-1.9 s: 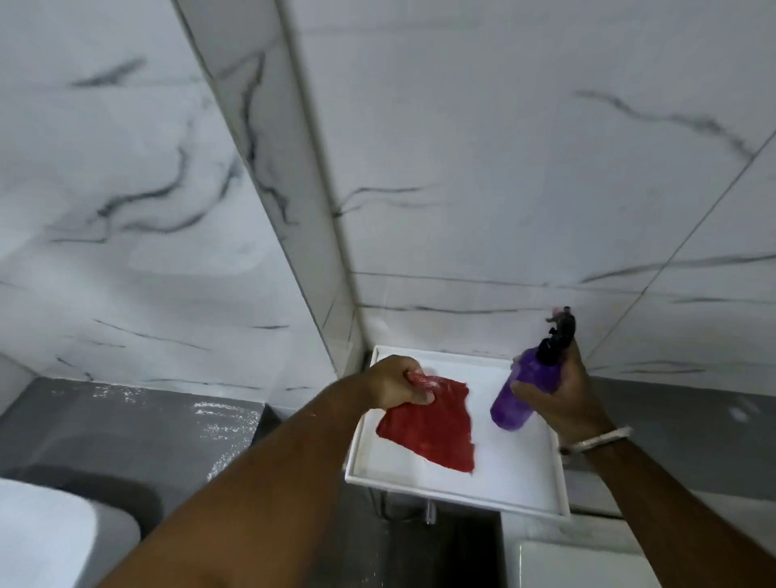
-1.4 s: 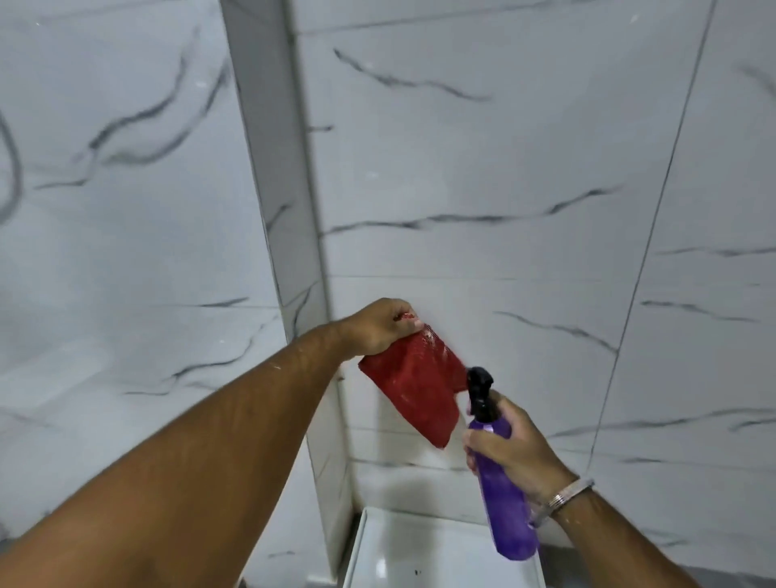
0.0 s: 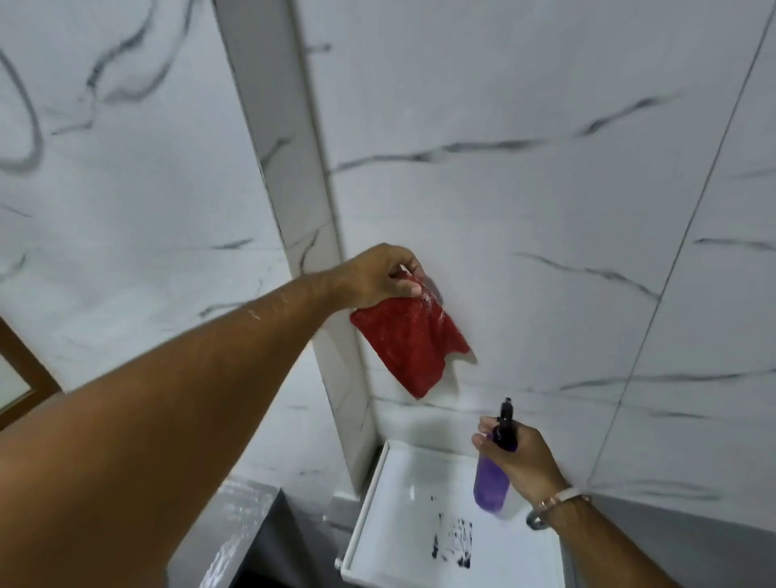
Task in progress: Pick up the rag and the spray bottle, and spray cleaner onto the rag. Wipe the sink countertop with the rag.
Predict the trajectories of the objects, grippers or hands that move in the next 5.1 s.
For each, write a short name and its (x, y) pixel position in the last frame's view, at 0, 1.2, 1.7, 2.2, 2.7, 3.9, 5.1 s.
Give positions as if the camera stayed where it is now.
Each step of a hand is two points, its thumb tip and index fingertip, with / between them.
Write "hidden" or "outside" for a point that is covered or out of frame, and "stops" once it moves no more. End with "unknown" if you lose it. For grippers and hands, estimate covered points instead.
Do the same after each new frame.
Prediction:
red rag: (412, 337) (150, 440) (158, 506) (186, 483) (124, 463) (233, 496) (227, 522)
left hand: (417, 287)/(417, 278) (96, 429)/(120, 411) (35, 495)/(36, 473) (37, 491)/(34, 472) (42, 492)/(32, 478) (38, 492)/(43, 476) outside
right hand: (471, 436)/(475, 423) (180, 438)/(166, 435) (124, 552)/(121, 527) (166, 497)/(165, 477) (121, 485)/(116, 466) (224, 515)/(215, 494) (215, 560)/(219, 535)

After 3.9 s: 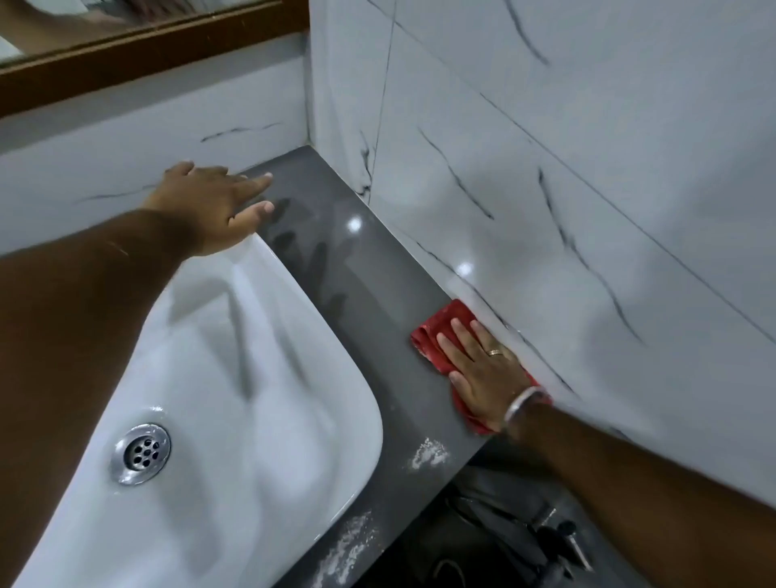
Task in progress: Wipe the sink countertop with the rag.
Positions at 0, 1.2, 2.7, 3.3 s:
red rag: (470, 361) (464, 400) outside outside
left hand: (266, 204)/(264, 173) outside outside outside
right hand: (452, 377)/(445, 338) (442, 439)/(442, 398) outside outside

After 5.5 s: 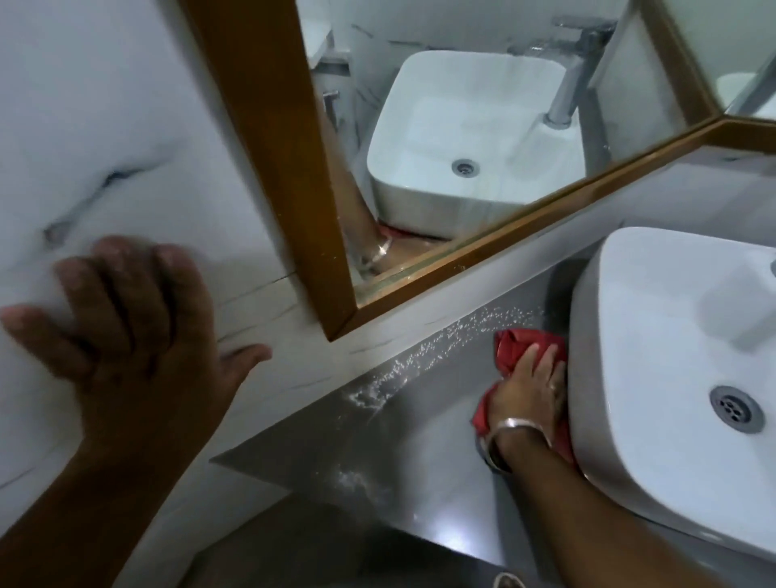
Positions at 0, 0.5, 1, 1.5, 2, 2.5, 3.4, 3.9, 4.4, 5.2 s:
red rag: (526, 388) (468, 411) (402, 437) (475, 392) (425, 447) (385, 497) (500, 387) (469, 393) (436, 399) (448, 530)

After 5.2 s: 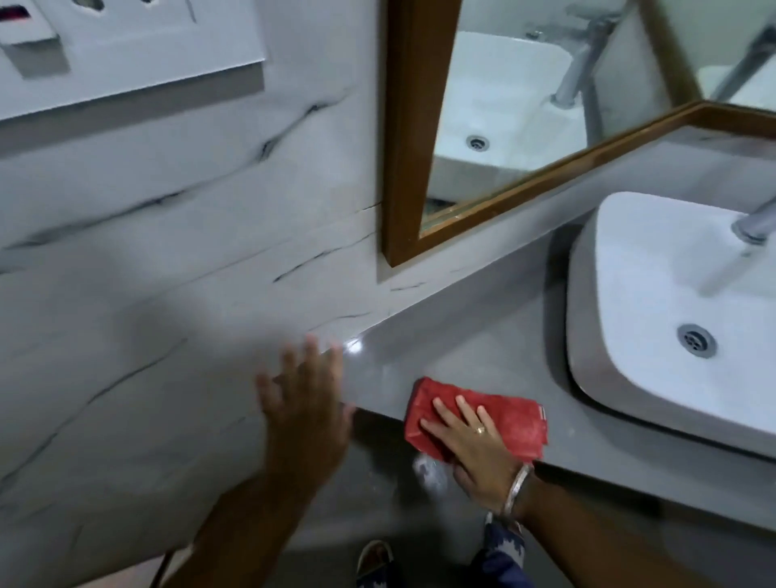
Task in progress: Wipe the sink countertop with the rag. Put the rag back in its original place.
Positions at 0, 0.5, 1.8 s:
red rag: (478, 421) (468, 434) outside
left hand: (354, 403)/(328, 340) (463, 422)/(459, 389) outside
right hand: (457, 467)/(423, 414) (502, 435)/(495, 416) unknown

